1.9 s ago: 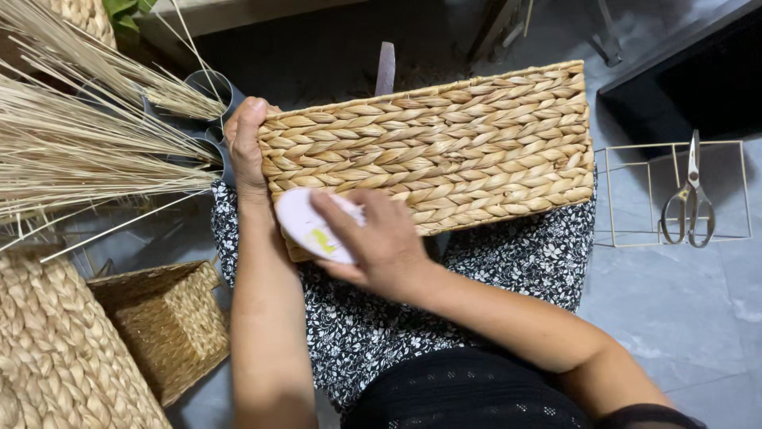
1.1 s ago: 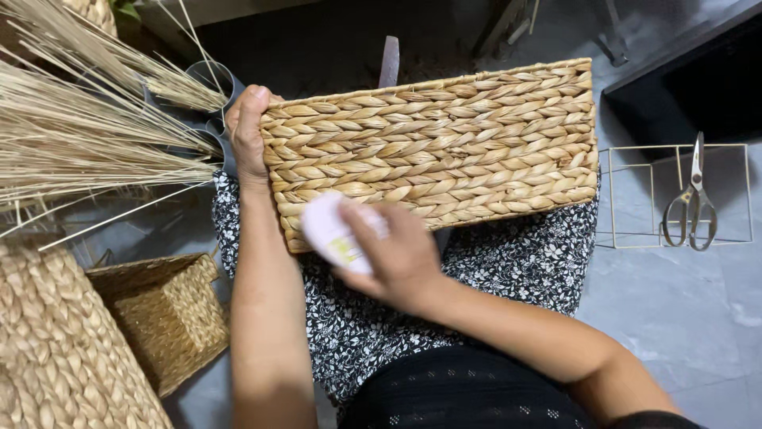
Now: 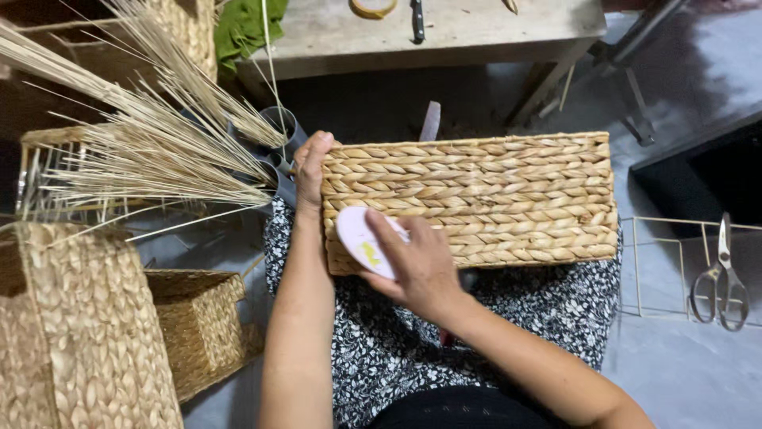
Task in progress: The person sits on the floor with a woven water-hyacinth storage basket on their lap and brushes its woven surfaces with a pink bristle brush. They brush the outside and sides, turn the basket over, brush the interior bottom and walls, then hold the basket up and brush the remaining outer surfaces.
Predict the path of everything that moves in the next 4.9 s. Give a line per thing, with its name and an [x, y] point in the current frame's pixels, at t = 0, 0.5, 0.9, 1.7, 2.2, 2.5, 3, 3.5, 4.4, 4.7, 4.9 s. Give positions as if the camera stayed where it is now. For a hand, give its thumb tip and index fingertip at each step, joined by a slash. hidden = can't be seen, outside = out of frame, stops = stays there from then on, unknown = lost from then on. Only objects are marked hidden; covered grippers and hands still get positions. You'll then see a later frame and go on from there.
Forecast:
pink bristle brush: [369, 242] [570, 214] [369, 219] [376, 198] [615, 164] [483, 163] [488, 163] [455, 169] [500, 165] [354, 192] [476, 172]
right hand: [373, 274]/[379, 215] [540, 233]/[600, 191] [369, 254]/[380, 193] [368, 233]/[391, 172] [577, 182]/[648, 142] [456, 187]/[512, 138] [471, 190]/[515, 132] [432, 196]/[486, 144] [471, 184]/[532, 137] [355, 232]/[366, 167] [462, 202]/[500, 142]

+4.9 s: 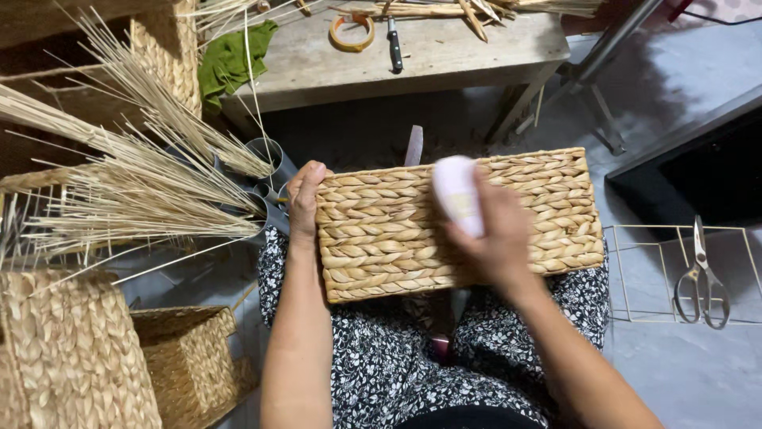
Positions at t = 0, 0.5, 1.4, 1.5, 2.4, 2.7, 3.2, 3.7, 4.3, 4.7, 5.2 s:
woven water-hyacinth basket: [458, 224] [457, 225] [456, 223] [455, 223] [452, 223] [452, 223] [456, 225] [455, 224] [447, 222] [447, 226] [442, 227]
pink bristle brush: [458, 195] [592, 185] [494, 204] [438, 213] [477, 214] [397, 236] [509, 228] [420, 259] [431, 239] [510, 213] [382, 242]
left hand: [318, 166]/[328, 182] [317, 166]/[328, 183] [316, 165]/[326, 180] [315, 164]/[325, 179] [312, 165]/[324, 178] [309, 166]/[322, 178] [316, 165]/[327, 179] [312, 166]/[327, 180] [309, 165]/[320, 179] [310, 171]/[320, 183] [298, 170]/[314, 185]
right hand: [447, 225]/[479, 167] [563, 202]/[624, 169] [474, 226]/[520, 179] [423, 240]/[460, 189] [459, 237]/[503, 190] [393, 267]/[412, 209] [492, 252]/[536, 206] [427, 291]/[436, 235] [419, 271]/[451, 217] [497, 242]/[536, 193] [380, 274]/[403, 214]

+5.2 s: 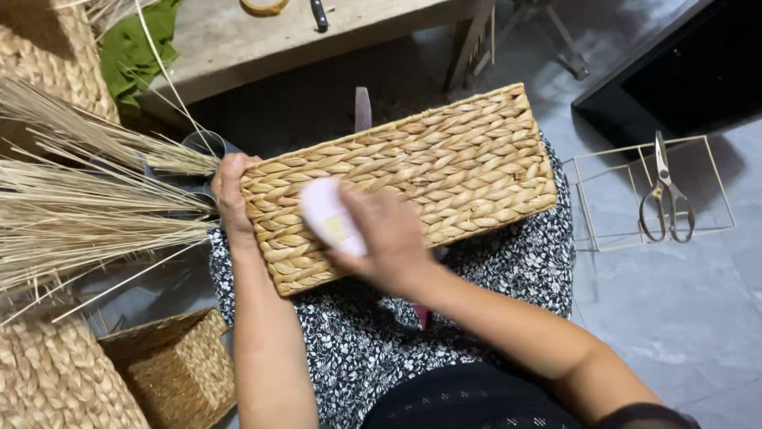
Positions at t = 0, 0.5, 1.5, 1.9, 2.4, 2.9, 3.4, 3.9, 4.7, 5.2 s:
woven water-hyacinth basket: [400, 188] [408, 188] [403, 188] [401, 180] [397, 183] [379, 196] [427, 159] [441, 172] [456, 234] [462, 230]
pink bristle brush: [332, 218] [549, 127] [528, 178] [281, 294] [539, 176] [533, 193] [600, 196] [596, 186] [418, 277] [465, 256]
left hand: [232, 157]/[255, 170] [243, 155]/[255, 171] [238, 155]/[257, 173] [232, 160]/[254, 171] [252, 141]/[266, 132] [501, 95]/[482, 106] [456, 56]/[450, 78] [294, 150]/[308, 157] [332, 200]/[328, 225] [349, 183]/[342, 215]
right hand: [338, 250]/[346, 184] [522, 153]/[578, 102] [506, 209]/[555, 159] [295, 331]/[274, 272] [516, 201]/[566, 149] [515, 216]/[563, 168] [612, 211]/[600, 179] [613, 205]/[593, 167] [415, 322]/[433, 239] [446, 286]/[499, 217]

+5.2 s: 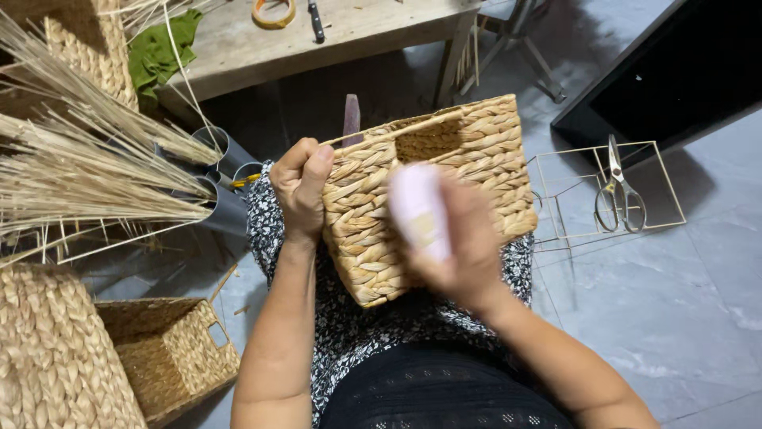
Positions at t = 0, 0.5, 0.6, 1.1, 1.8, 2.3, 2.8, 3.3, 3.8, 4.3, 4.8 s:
pink bristle brush: [420, 213] [522, 177] [538, 178] [379, 260] [372, 252] [550, 158] [357, 240] [501, 164] [366, 243] [490, 193] [424, 233]
right hand: [406, 244]/[446, 176] [495, 195]/[553, 140] [514, 195]/[576, 144] [380, 304]/[396, 226] [374, 286]/[398, 214] [522, 174]/[587, 127] [348, 279]/[372, 199] [474, 189]/[535, 130] [366, 283]/[385, 209] [468, 216]/[526, 161] [416, 268]/[447, 202]

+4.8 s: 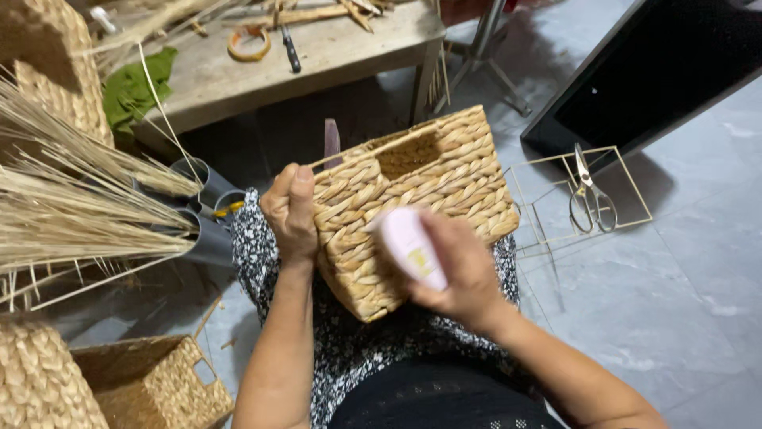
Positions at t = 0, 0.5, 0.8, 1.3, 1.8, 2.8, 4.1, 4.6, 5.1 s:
woven water-hyacinth basket: [411, 210] [411, 210] [411, 209] [408, 210] [407, 212] [404, 218] [362, 188] stops
pink bristle brush: [411, 248] [413, 267] [399, 284] [463, 226] [470, 197] [526, 190] [493, 154] [453, 132] [339, 157]
left hand: [304, 169]/[303, 201] [305, 166]/[302, 202] [303, 170]/[300, 205] [307, 166]/[308, 200] [311, 173]/[311, 204] [412, 144]/[397, 151] [218, 174]/[248, 153] [245, 159]/[234, 138] [235, 156]/[239, 151]
right hand: [405, 283]/[430, 216] [412, 301]/[435, 237] [402, 330]/[417, 256] [440, 254]/[484, 192] [452, 224]/[495, 165] [535, 196]/[531, 165] [503, 153]/[492, 148] [440, 142]/[474, 116] [340, 184]/[348, 129]

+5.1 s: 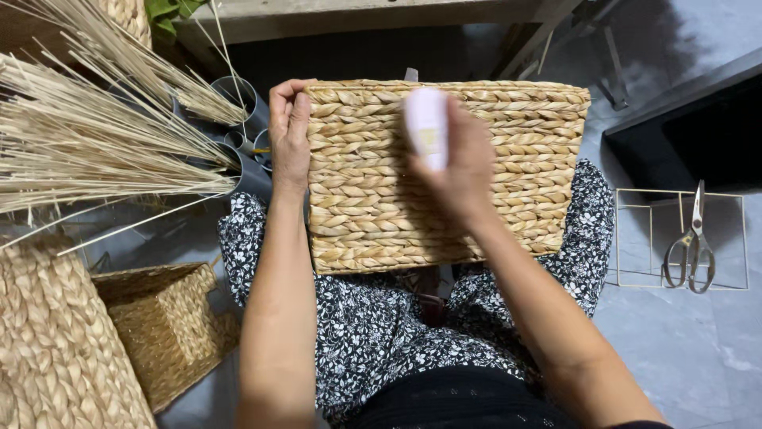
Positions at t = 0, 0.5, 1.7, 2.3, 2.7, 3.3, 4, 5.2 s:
pink bristle brush: [426, 127] [457, 123] [378, 130] [442, 119] [425, 118] [411, 135] [546, 154] [381, 193]
left hand: [302, 96]/[306, 88] [303, 94]/[311, 79] [305, 94]/[317, 81] [311, 87]/[322, 76] [313, 86]/[324, 74] [312, 84]/[324, 71] [317, 87]/[326, 74] [306, 87]/[318, 74]
right hand: [416, 159]/[452, 99] [434, 146]/[490, 100] [374, 162]/[403, 97] [418, 143]/[474, 94] [416, 149]/[453, 93] [395, 163]/[436, 117] [515, 171]/[574, 143] [368, 224]/[406, 173]

